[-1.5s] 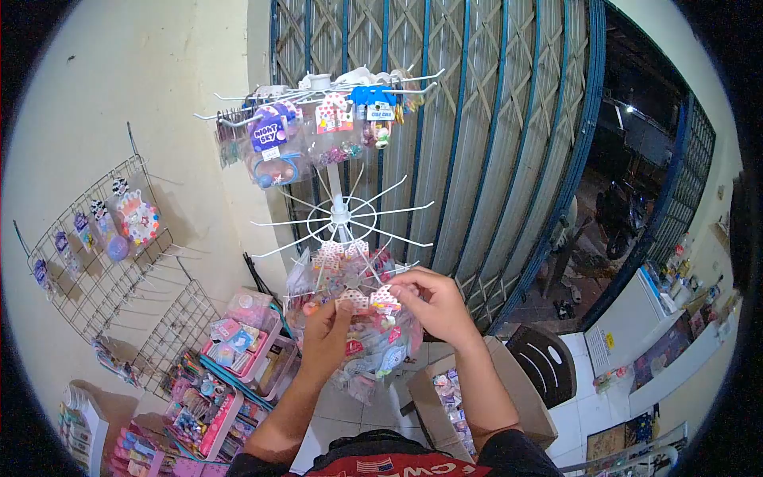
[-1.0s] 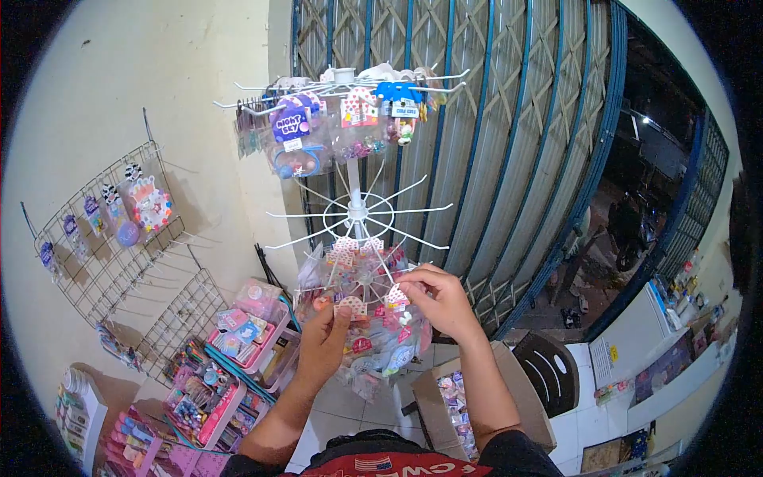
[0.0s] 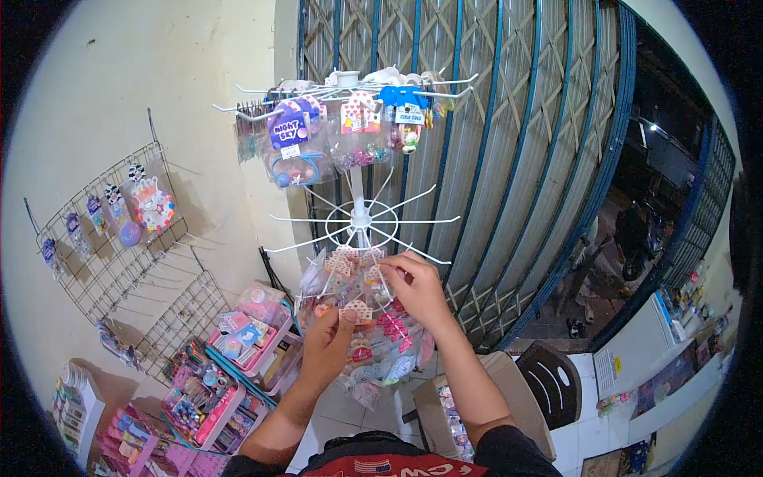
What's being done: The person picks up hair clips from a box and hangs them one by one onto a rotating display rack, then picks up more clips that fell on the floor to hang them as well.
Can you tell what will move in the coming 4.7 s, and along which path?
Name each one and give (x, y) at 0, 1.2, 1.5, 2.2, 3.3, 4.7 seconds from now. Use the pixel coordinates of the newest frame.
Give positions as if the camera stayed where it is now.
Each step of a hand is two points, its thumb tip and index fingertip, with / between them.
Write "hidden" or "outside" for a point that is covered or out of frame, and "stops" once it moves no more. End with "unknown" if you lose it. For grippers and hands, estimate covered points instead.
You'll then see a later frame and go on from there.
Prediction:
heart-card hair clip packet: (356, 321) (384, 315) (380, 309) (372, 267) hidden hidden
left hand: (352, 314)/(363, 315) (377, 315)/(380, 320) (372, 308)/(376, 316) (369, 320)/(377, 325) (456, 388)/(465, 388) (475, 391)/(474, 392)
right hand: (386, 271)/(383, 265) (398, 303)/(395, 296) (392, 294)/(389, 286) (410, 296)/(408, 288) (507, 429)/(508, 423) (476, 421)/(478, 419)

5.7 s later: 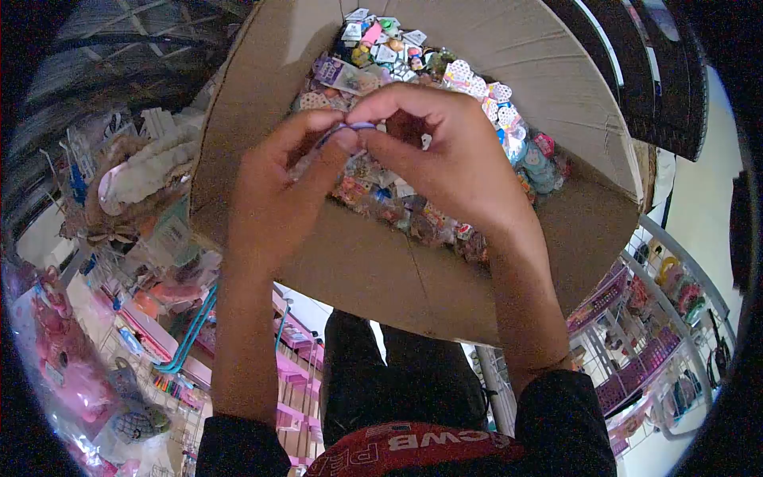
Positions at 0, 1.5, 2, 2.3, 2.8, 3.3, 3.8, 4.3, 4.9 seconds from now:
purple-card hair clip packet: (346, 134) (310, 128) (302, 125) (310, 136) (316, 133) (297, 128) (354, 189) (374, 201) (369, 187)
blue-card hair clip packet: hidden (395, 130) (402, 122) (416, 130) (406, 108) hidden hidden hidden hidden
heart-card hair clip packet: hidden hidden hidden hidden hidden hidden (370, 119) (378, 100) (344, 121)
left hand: (350, 140)/(348, 132) (297, 112)/(298, 98) (287, 112)/(288, 88) (300, 123)/(304, 98) (307, 123)/(312, 104) (286, 119)/(291, 105) (341, 180)/(346, 173) (369, 191)/(377, 179) (334, 119)/(328, 118)
right hand: (371, 144)/(362, 131) (414, 144)/(409, 123) (421, 125)/(404, 100) (433, 121)/(416, 101) (415, 117)/(410, 90) (375, 148)/(384, 125) (389, 139)/(396, 134) (404, 115)/(411, 99) (379, 131)/(386, 100)

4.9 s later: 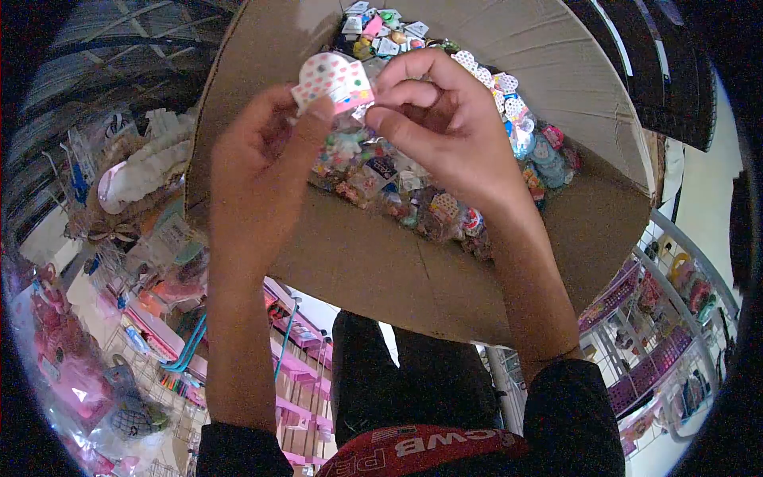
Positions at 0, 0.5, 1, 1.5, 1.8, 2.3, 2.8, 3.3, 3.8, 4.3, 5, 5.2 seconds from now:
heart-card hair clip packet: (339, 110) (245, 112) (258, 120) (252, 120) (252, 121) (259, 116) (261, 114) (271, 116) outside outside hidden hidden
heart-card hair clip packet: hidden (312, 99) (312, 99) (312, 99) (312, 99) (312, 99) (321, 111) (414, 127) hidden hidden hidden hidden
left hand: (328, 107)/(323, 108) (213, 110)/(205, 91) (209, 124)/(204, 103) (209, 122)/(203, 106) (208, 121)/(201, 98) (223, 118)/(212, 92) (224, 116)/(217, 90) (234, 129)/(234, 103) outside unknown
right hand: (376, 119)/(382, 86) (351, 130)/(352, 120) (339, 160)/(335, 146) (377, 169)/(378, 154) (388, 136)/(390, 112) (343, 128)/(330, 80) (329, 115)/(330, 103) (425, 118)/(432, 104) outside unknown

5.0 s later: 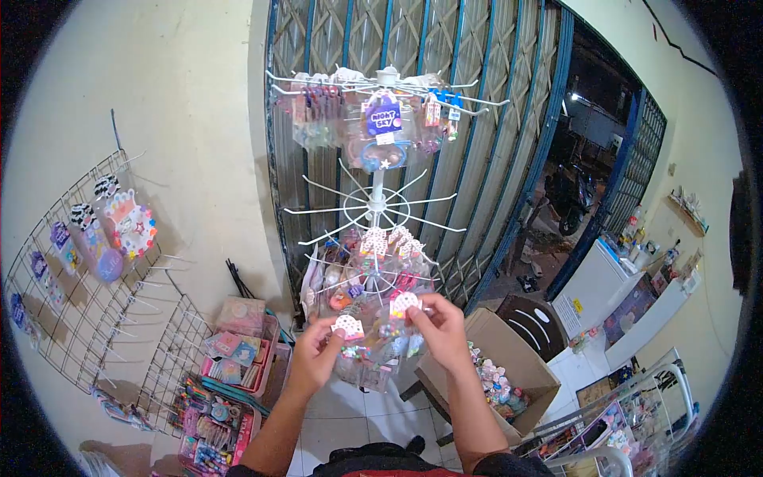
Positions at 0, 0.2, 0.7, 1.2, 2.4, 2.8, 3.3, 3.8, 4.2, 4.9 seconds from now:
heart-card hair clip packet: (351, 336) (331, 335) (319, 340) (330, 328) (367, 288) (367, 275) (369, 267) (366, 257) (366, 257) hidden
heart-card hair clip packet: (402, 315) (386, 299) (373, 292) (370, 258) (370, 246) (370, 246) hidden hidden hidden hidden
left hand: (341, 333)/(343, 322) (322, 330)/(324, 318) (307, 335)/(309, 324) (318, 323)/(320, 311) (365, 283)/(366, 269) (362, 271)/(363, 261) (364, 274)/(360, 263) (392, 320)/(390, 311) (460, 329)/(460, 321) (493, 324)/(493, 319)
right hand: (409, 312)/(408, 304) (393, 293)/(392, 288) (381, 282)/(379, 283) (376, 262)/(378, 260) (382, 278)/(383, 276) (380, 269)/(382, 266) (389, 270)/(394, 260) (433, 315)/(437, 308) (492, 331)/(492, 328) (536, 325)/(534, 325)

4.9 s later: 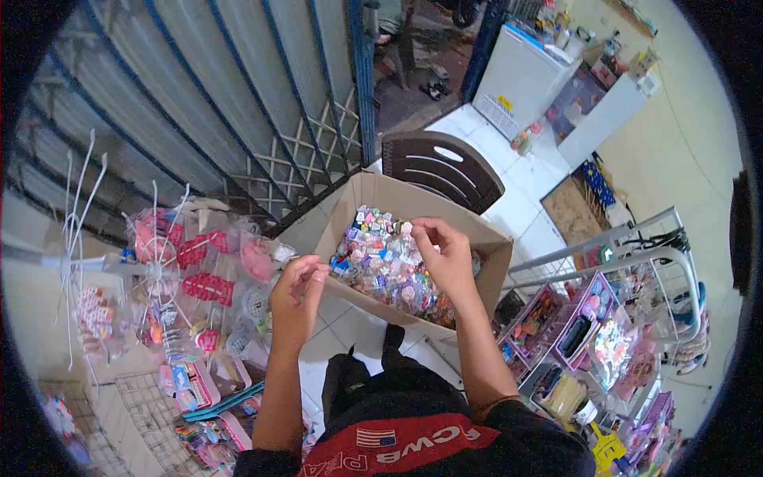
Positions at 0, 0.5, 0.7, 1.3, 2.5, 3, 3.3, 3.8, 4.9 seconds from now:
heart-card hair clip packet: hidden hidden (356, 247) (356, 247) (356, 251) (353, 236) (346, 239) stops
blue-card hair clip packet: hidden hidden hidden hidden (349, 232) (349, 232) (349, 232) (349, 232) (371, 245)
left hand: (322, 275)/(321, 260) (344, 251)/(343, 240) (349, 251)/(349, 243) (348, 242)/(348, 236) (344, 242)/(343, 239) (350, 241)/(345, 232) (342, 243)/(338, 241) (336, 242)/(332, 241) (336, 238)/(332, 235)
right hand: (418, 229)/(415, 225) (405, 242)/(404, 239) (400, 245)/(399, 242) (378, 259)/(379, 253) (359, 256)/(358, 245) (358, 244)/(356, 240) (354, 241)/(352, 233) (352, 270)/(351, 262) (374, 251)/(374, 254)

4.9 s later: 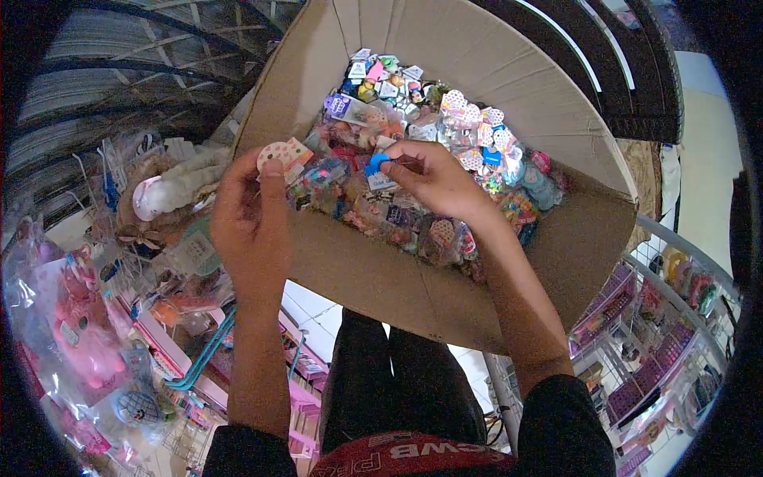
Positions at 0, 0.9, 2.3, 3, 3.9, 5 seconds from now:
heart-card hair clip packet: (298, 171) (280, 172) outside hidden hidden hidden
blue-card hair clip packet: (380, 175) (391, 157) hidden hidden hidden hidden
left hand: (270, 167)/(266, 152) (257, 170)/(254, 154) (204, 470)/(199, 435) unknown
right hand: (386, 169)/(384, 173) (388, 176)/(391, 162) outside unknown

